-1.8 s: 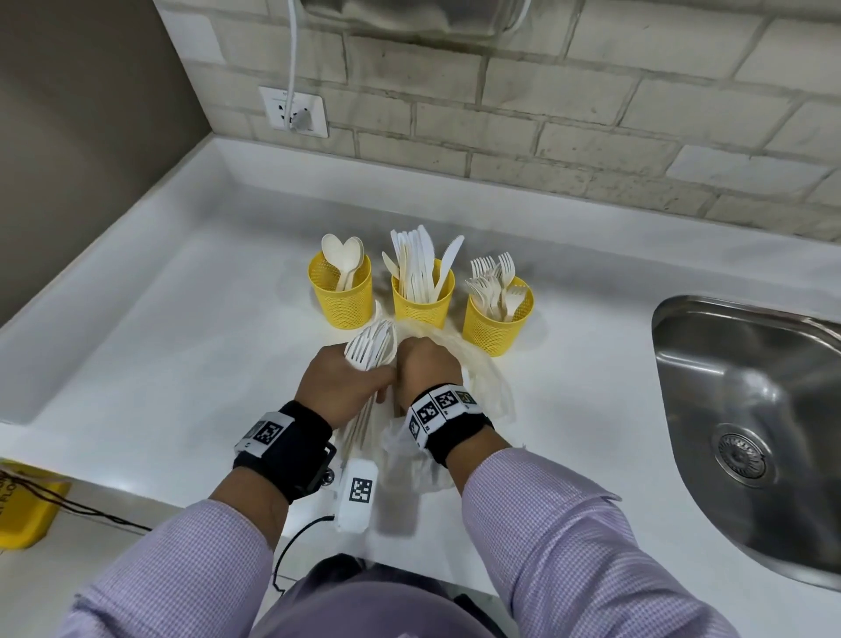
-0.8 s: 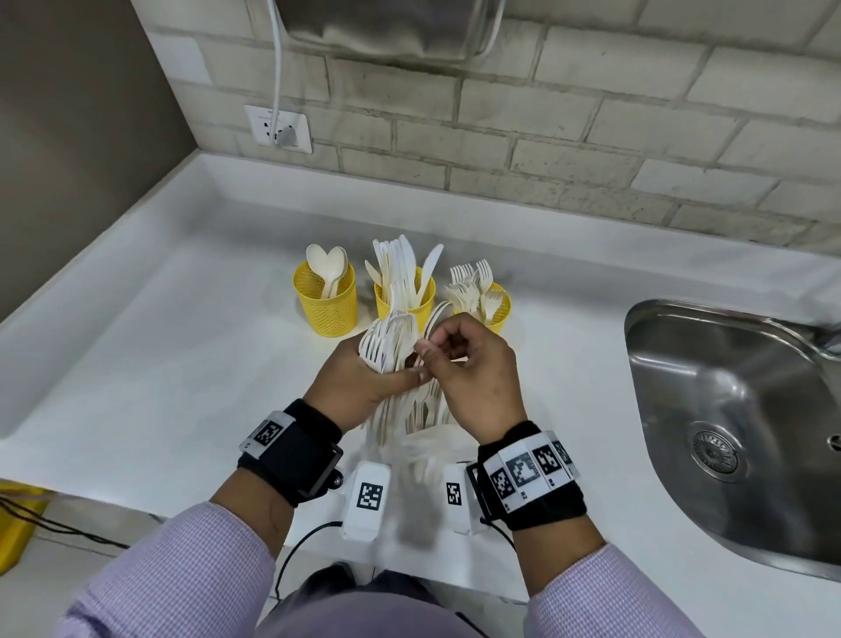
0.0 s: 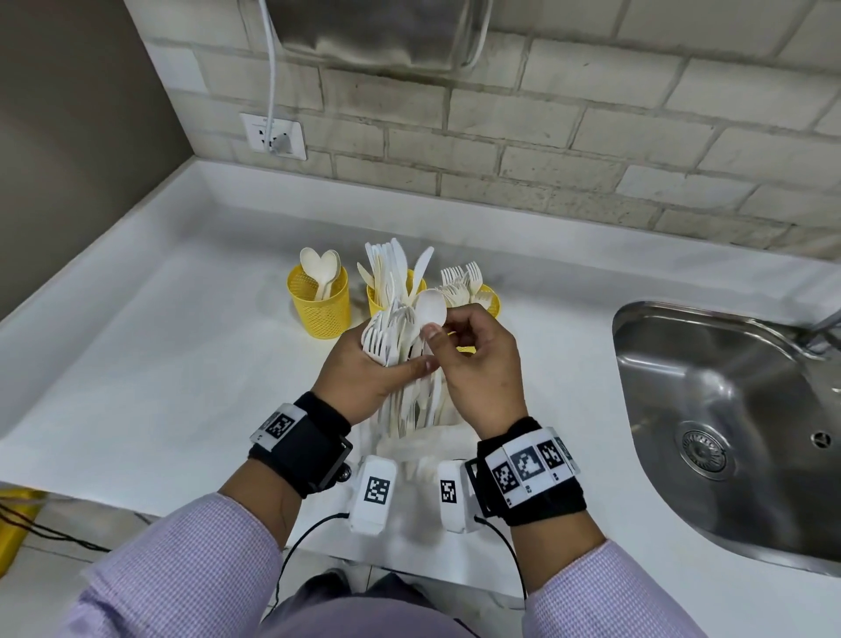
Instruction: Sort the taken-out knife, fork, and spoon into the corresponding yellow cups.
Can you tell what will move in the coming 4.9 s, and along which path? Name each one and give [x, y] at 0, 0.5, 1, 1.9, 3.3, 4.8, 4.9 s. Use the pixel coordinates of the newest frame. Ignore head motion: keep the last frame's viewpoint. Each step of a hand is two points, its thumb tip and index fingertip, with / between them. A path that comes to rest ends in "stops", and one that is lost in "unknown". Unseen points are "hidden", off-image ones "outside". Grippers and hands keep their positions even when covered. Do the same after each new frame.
bundle of mixed white plastic cutlery: [394, 355] [404, 330] [403, 330] [419, 332] [411, 320] [382, 294] [378, 293]
white plastic spoon: [426, 339] [440, 311] [426, 308] hidden hidden hidden hidden
left hand: [433, 357]/[424, 322] [433, 326]/[433, 305] [442, 328]/[430, 295] [464, 346]/[451, 318] [452, 339]/[445, 314] [405, 314]/[402, 308] [397, 312]/[390, 297]
right hand: [431, 327]/[436, 320] [390, 377]/[408, 314] [398, 373]/[420, 300] [395, 382]/[395, 362] [431, 316]/[400, 305] [426, 289]/[404, 289] [432, 273]/[415, 253]

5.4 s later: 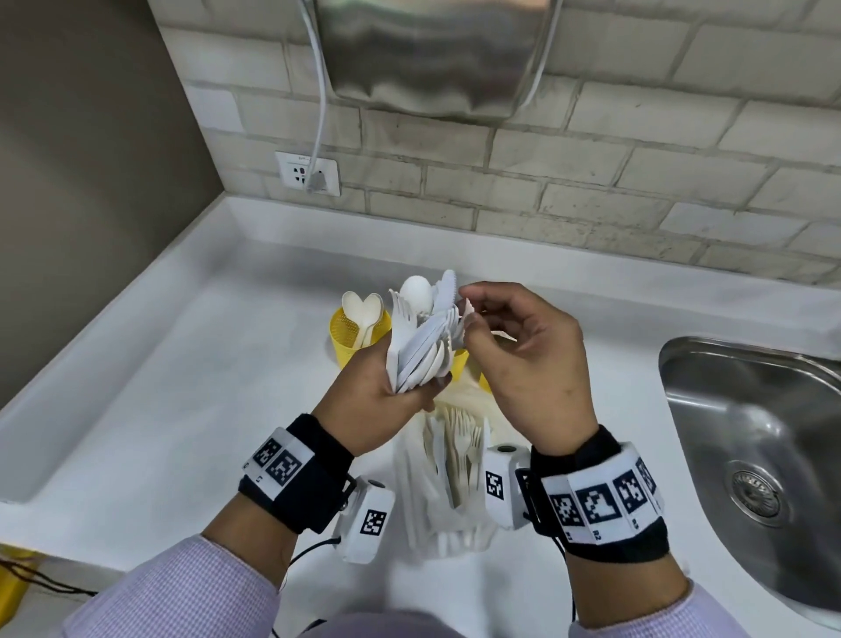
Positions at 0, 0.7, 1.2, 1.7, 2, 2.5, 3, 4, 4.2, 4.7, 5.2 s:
bunch of white plastic knives: hidden [437, 318] [441, 305] [473, 277] [580, 230] [485, 287] [487, 287] [468, 289] [464, 286] [554, 217] [509, 252]
left hand: [438, 375]/[435, 370] [438, 358]/[430, 343] [437, 357]/[429, 331] [440, 365]/[439, 351] [441, 363]/[441, 350] [441, 372]/[437, 373] [444, 376]/[442, 376] [438, 370]/[433, 369] stops
right hand: [470, 320]/[463, 298] [467, 298]/[461, 282] [472, 271]/[468, 267] [497, 258]/[491, 264] [614, 210]/[603, 211] [443, 300]/[447, 296] [451, 299]/[453, 299] [470, 277]/[453, 293] [457, 280]/[447, 284] [575, 202]/[568, 208] [468, 269]/[467, 274]

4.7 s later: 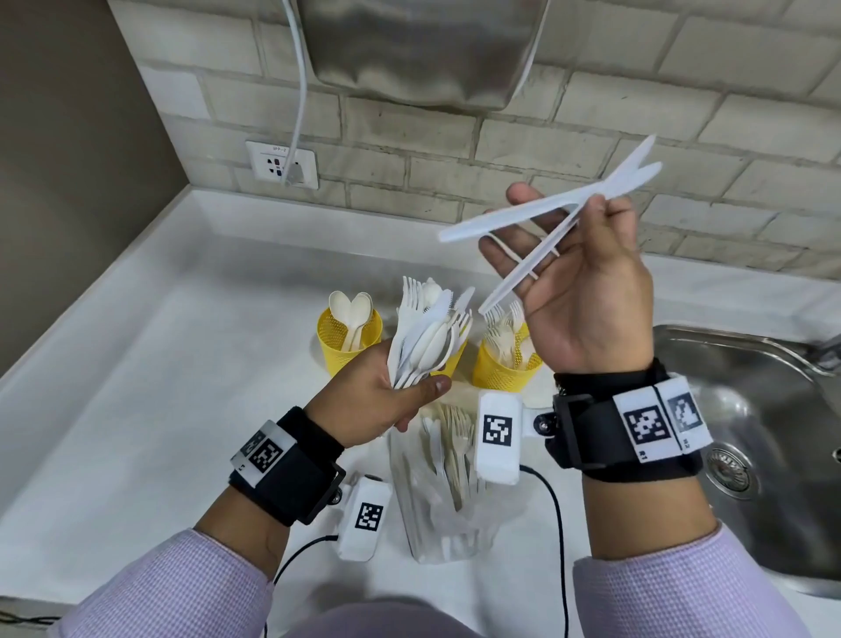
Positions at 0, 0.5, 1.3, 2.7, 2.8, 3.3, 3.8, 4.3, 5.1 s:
bundle of mixed white plastic cutlery: [423, 342] [421, 343] [420, 343] [404, 335] [406, 334] [423, 342] [460, 355] [495, 379] [520, 378]
bunch of white plastic knives: [565, 213] [519, 251] [508, 262] [522, 305] [522, 310] [570, 304] [567, 283] [628, 305] [749, 296]
left hand: [445, 377]/[438, 374] [441, 377]/[435, 374] [445, 376]/[434, 378] [437, 364]/[452, 362] [437, 368]/[452, 360] [456, 373]/[468, 360] [485, 387]/[486, 395] [523, 402]/[524, 383] [552, 396]/[539, 366]
right hand: [587, 198]/[581, 204] [475, 269]/[474, 274] [465, 282]/[469, 291] [475, 274]/[487, 339] [469, 282]/[482, 347] [515, 283]/[527, 347] [511, 307]/[509, 310] [561, 323]/[556, 336] [676, 299]/[663, 326]

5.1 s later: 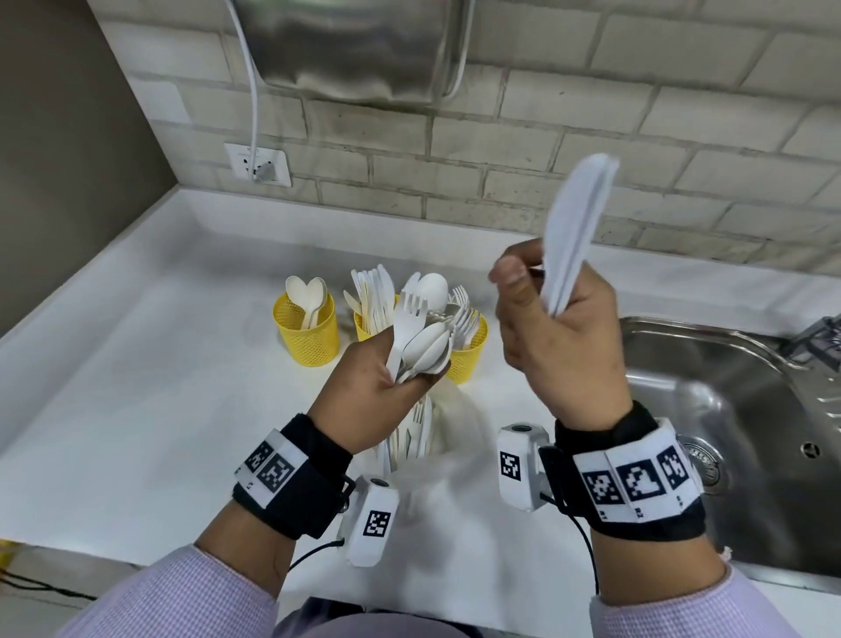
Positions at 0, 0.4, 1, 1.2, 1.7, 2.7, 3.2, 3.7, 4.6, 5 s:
bundle of mixed white plastic cutlery: [419, 342] [429, 328] [427, 310] [422, 311] [429, 305] [427, 308] [441, 319] [404, 291] [362, 278] [306, 272]
bunch of white plastic knives: [568, 250] [514, 255] [503, 219] [494, 224] [510, 209] [573, 235] [571, 264] [611, 217] [535, 238] [491, 238]
left hand: [443, 357]/[441, 333] [449, 345]/[449, 322] [449, 333]/[446, 331] [445, 334]/[442, 330] [449, 327]/[446, 327] [431, 323]/[439, 309] [419, 332]/[447, 282] [447, 295]/[443, 317] [395, 269]/[406, 281] [346, 271]/[344, 296]
right hand: [505, 253]/[507, 281] [468, 304]/[466, 308] [465, 261]/[469, 272] [457, 277]/[459, 278] [464, 263]/[463, 268] [588, 226]/[568, 229] [587, 252]/[574, 255] [580, 216]/[579, 269] [516, 239]/[488, 271] [458, 238]/[450, 271]

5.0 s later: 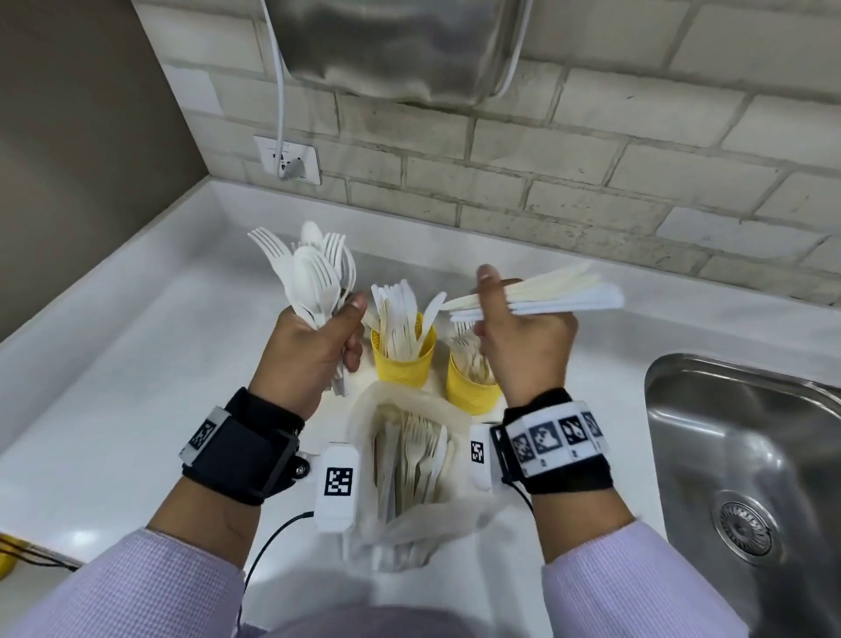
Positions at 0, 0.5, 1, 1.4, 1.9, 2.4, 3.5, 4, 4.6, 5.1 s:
bundle of mixed white plastic cutlery: [315, 295] [356, 305] [355, 308] [421, 337] [420, 345] [420, 343] [404, 324] [399, 321] [427, 330] [415, 323]
bunch of white plastic knives: [532, 300] [402, 291] [392, 303] stops
bunch of white plastic forks: hidden hidden hidden hidden [469, 319] [470, 312] [497, 311] [547, 294] [525, 300] [624, 281]
left hand: [361, 297]/[356, 323] [389, 312]/[390, 337] [400, 319]/[389, 343] [428, 352]/[437, 345] [419, 355]/[439, 340] [439, 361]/[450, 333] [442, 330]/[465, 314] [439, 328]/[435, 355] [452, 339]/[447, 321] [450, 339]/[437, 344]
right hand: [491, 267]/[479, 303] [395, 308]/[412, 320] [413, 277]/[423, 271] [461, 356]/[457, 307] [451, 351]/[450, 312] [460, 341]/[462, 303] [445, 321]/[445, 319] [530, 267]/[534, 278] [505, 274]/[497, 294] [663, 243]/[584, 264]

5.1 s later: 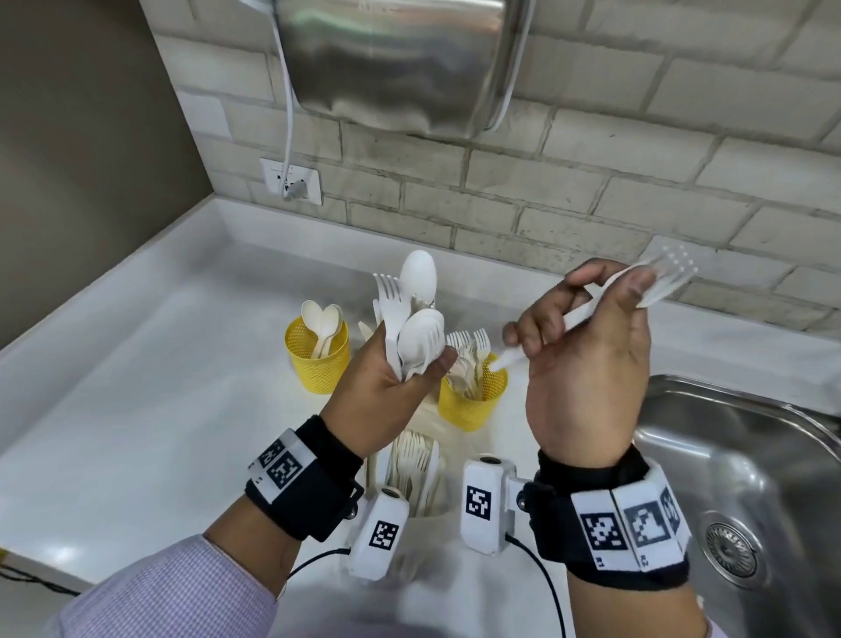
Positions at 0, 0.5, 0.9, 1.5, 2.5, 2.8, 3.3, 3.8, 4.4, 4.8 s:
bundle of mixed white plastic cutlery: [411, 338] [403, 326] [414, 333] [394, 338] [406, 345] [411, 347] [422, 346] [441, 344] [415, 339] [413, 351]
bunch of white plastic forks: [602, 303] [481, 341] [509, 330] [648, 292] [496, 306] [537, 288] [564, 303] [535, 307] [605, 307] [553, 341]
left hand: [444, 354]/[432, 358] [428, 340]/[421, 310] [452, 344]/[432, 309] [424, 374]/[424, 366] [437, 395]/[441, 385] [436, 380]/[453, 370] [462, 356]/[446, 378] [471, 343]/[475, 357] [448, 334]/[451, 372] [450, 337]/[476, 362]
right hand: [636, 269]/[566, 286] [423, 360]/[429, 342] [470, 319]/[448, 320] [620, 258]/[591, 277] [438, 332]/[442, 317] [489, 292]/[471, 297] [502, 291]/[526, 318] [502, 291]/[484, 312] [555, 264]/[541, 304] [483, 306]/[511, 349]

